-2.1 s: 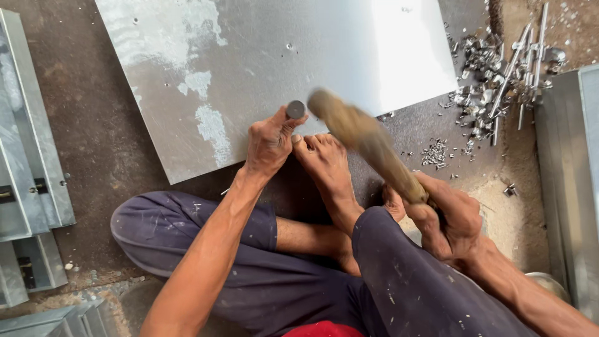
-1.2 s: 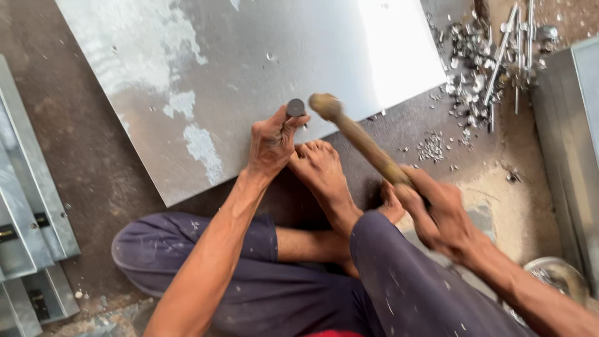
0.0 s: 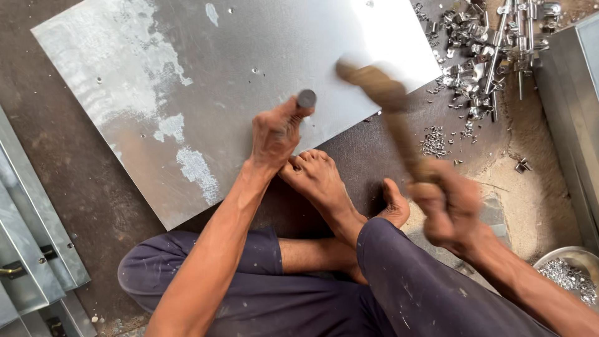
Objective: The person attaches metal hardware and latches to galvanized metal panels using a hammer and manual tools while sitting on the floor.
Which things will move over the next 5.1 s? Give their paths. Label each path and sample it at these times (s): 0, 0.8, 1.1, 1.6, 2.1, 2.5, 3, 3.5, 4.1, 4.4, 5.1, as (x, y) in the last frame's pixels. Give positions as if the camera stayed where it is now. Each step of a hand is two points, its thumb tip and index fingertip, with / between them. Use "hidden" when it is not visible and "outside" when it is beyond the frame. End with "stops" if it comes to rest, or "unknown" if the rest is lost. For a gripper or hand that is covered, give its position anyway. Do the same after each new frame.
galvanized metal tray panel: (239, 70) (239, 70) (239, 70) (231, 80) (206, 92) (206, 92) (206, 92) (206, 92) (206, 92) (206, 92) (179, 70)
wooden-handled hammer: (398, 131) (391, 139) (376, 142) (406, 43) (198, 147) (156, 101) (137, 114) (235, 52) (317, 142) (362, 181) (332, 203)
steel punch: (305, 101) (314, 112) (289, 107) (97, 193) (142, 106) (233, 93) (241, 92) (245, 75) (218, 84) (254, 219) hidden
left hand: (308, 110)/(306, 105) (319, 120)/(317, 110) (291, 113)/(295, 108) (108, 194)/(122, 195) (169, 108)/(170, 99) (237, 103)/(232, 93) (244, 99)/(240, 96) (254, 84)/(253, 78) (234, 91)/(237, 87) (262, 231)/(252, 218) (249, 200)/(214, 179)
right hand: (425, 179)/(415, 175) (410, 188)/(407, 178) (404, 188)/(398, 183) (402, 100)/(425, 97) (319, 164)/(321, 148) (347, 145)/(348, 143) (328, 148)/(329, 140) (378, 144)/(379, 132) (382, 177)/(380, 156) (414, 197)/(420, 178) (417, 124)/(416, 109)

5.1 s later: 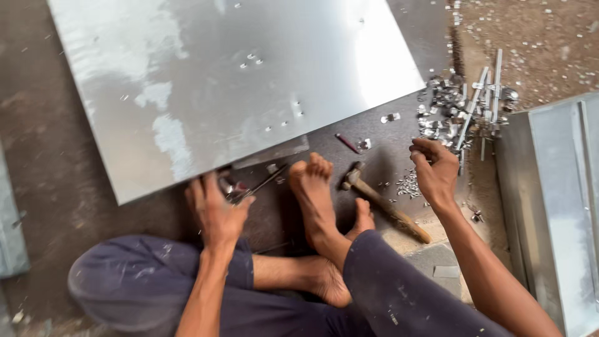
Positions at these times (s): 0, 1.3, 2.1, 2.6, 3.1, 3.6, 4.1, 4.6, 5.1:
galvanized metal tray panel: (229, 51) (228, 66) (228, 66) (228, 66) (228, 66) (228, 66) (228, 66) (228, 66) (225, 59)
small shiny latch piece: hidden (137, 240) (318, 173) (314, 181) (311, 189) (279, 134) (274, 124) (276, 128) (277, 129)
left hand: (251, 196)/(222, 168) (145, 242)/(139, 216) (319, 188)/(319, 175) (318, 201)/(316, 187) (305, 202)/(306, 188) (271, 133)/(265, 128) (266, 131)/(260, 125) (270, 132)/(265, 128) (215, 187)/(222, 185)
right hand: (415, 152)/(415, 138) (393, 188)/(389, 181) (365, 186)/(367, 182) (328, 197)/(326, 191) (320, 189)/(317, 181) (287, 128)/(288, 121) (287, 120)/(286, 113) (290, 127)/(288, 119) (293, 162)/(273, 130)

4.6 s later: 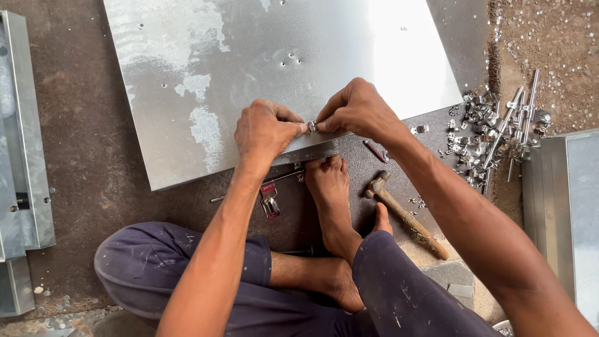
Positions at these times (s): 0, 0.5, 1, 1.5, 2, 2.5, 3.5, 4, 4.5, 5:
galvanized metal tray panel: (276, 60) (277, 53) outside (297, 49) (270, 36) outside (240, 37) (246, 42) (251, 49) (255, 41)
wooden-handled hammer: (405, 217) (405, 217) (405, 217) (405, 217) (405, 217) (405, 217) (405, 217) (383, 198) (387, 186) (390, 177)
rectangular steel block: (304, 153) (304, 153) (304, 153) (302, 138) (301, 125) (299, 112) hidden hidden hidden hidden
left hand: (305, 129)/(299, 125) (247, 177)/(253, 177) (434, 144)/(436, 144) (268, 149)/(272, 138) (305, 119)/(309, 126) (260, 40)/(263, 48) (288, 144)/(291, 140) (287, 149)/(286, 145) (290, 151)/(285, 140) (290, 149)/(280, 134)
right hand: (324, 126)/(323, 119) (323, 162)/(309, 128) outside (363, 98)/(359, 110) (349, 127)/(328, 128) (286, 129)/(310, 99) (363, 118)/(362, 130) (384, 187)/(392, 174) (362, 156)/(352, 142) (341, 136)/(334, 136)

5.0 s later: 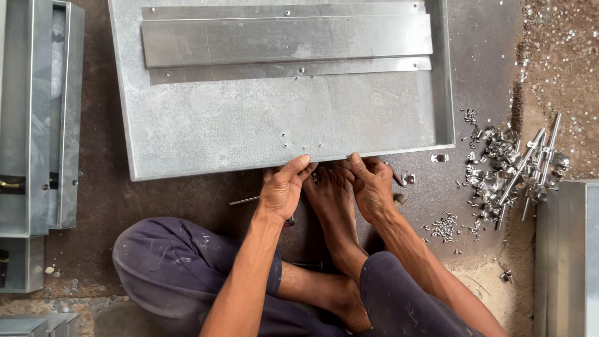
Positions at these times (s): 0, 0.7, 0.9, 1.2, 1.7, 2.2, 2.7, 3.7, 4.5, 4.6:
galvanized metal tray panel: (285, 58) (282, 51) (281, 51) (280, 46) (279, 47) (275, 52) (283, 61) (298, 24) (316, 30) (319, 32)
wooden-handled hammer: (399, 200) (399, 200) (407, 216) (417, 237) (414, 214) (369, 170) (372, 176) (416, 90) (372, 149) (385, 147)
left hand: (305, 161)/(297, 146) (303, 152)/(300, 149) (305, 157)/(299, 145) (306, 157)/(297, 145) (305, 158)/(295, 144) (301, 159)/(286, 140) (301, 159)/(287, 138) (316, 140)/(301, 126) (313, 142)/(297, 123) (312, 143)/(297, 124)
right hand: (355, 154)/(348, 154) (357, 140)/(351, 140) (359, 156)/(352, 157) (419, 262)/(435, 246) (426, 259)/(428, 245) (385, 210)/(385, 218) (387, 217)/(380, 209) (418, 144)/(409, 157) (396, 192)/(393, 187) (386, 189)/(386, 195)

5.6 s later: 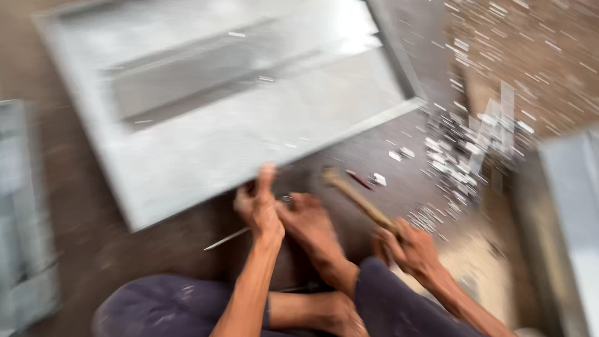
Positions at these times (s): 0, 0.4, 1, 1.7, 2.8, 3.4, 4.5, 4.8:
galvanized metal tray panel: (234, 80) (243, 81) (243, 81) (243, 81) (264, 71) outside (276, 95) (273, 87)
small shiny latch bracket: (378, 179) (378, 182) (376, 172) (364, 180) (313, 169) outside hidden hidden
short red pencil: (358, 179) hidden hidden (400, 174) (425, 194) stops
left hand: (281, 171)/(267, 170) (371, 170)/(381, 172) (370, 175)/(375, 167) (362, 194)/(362, 177) (264, 135)/(273, 125) outside (305, 192)/(294, 188) (272, 169)/(274, 167)
right hand: (385, 233)/(392, 235) (427, 206)/(433, 197) (418, 190)/(420, 187) (373, 192)/(373, 186) (329, 170)/(325, 158) outside (313, 147)/(314, 151) (315, 151)/(322, 157)

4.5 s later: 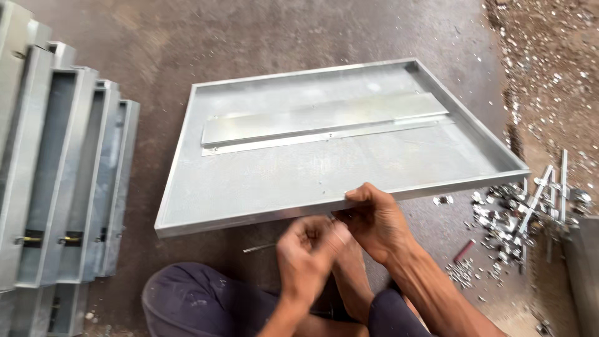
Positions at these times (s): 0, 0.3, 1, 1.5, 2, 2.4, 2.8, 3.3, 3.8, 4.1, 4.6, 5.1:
galvanized metal tray panel: (328, 140) (326, 133) (319, 140) (306, 127) (315, 129) (313, 129) (311, 130) (313, 133) (315, 140) (332, 130) (325, 112) (328, 129)
wooden-handled hammer: (379, 234) (379, 234) (379, 234) (378, 245) (412, 274) (355, 223) (352, 223) (357, 222) (399, 272) (397, 227) (394, 223) (394, 223)
left hand: (342, 230)/(332, 225) (315, 205)/(316, 202) (322, 217)/(320, 214) (326, 219)/(323, 209) (318, 223)/(314, 211) (316, 224)/(318, 219) (314, 224)/(317, 219) (311, 225)/(311, 215) (313, 227)/(310, 222) (323, 197)/(319, 190) (307, 163)/(297, 169) (295, 246)/(296, 236)
right hand: (354, 190)/(355, 194) (355, 193)/(360, 200) (371, 199)/(389, 185) (403, 263)/(413, 249) (441, 324)/(441, 314) (381, 269)/(382, 273) (374, 256)/(378, 263) (384, 251)/(387, 263) (400, 292)/(400, 281) (397, 244)/(402, 220) (315, 230)/(312, 201) (377, 213)/(375, 195)

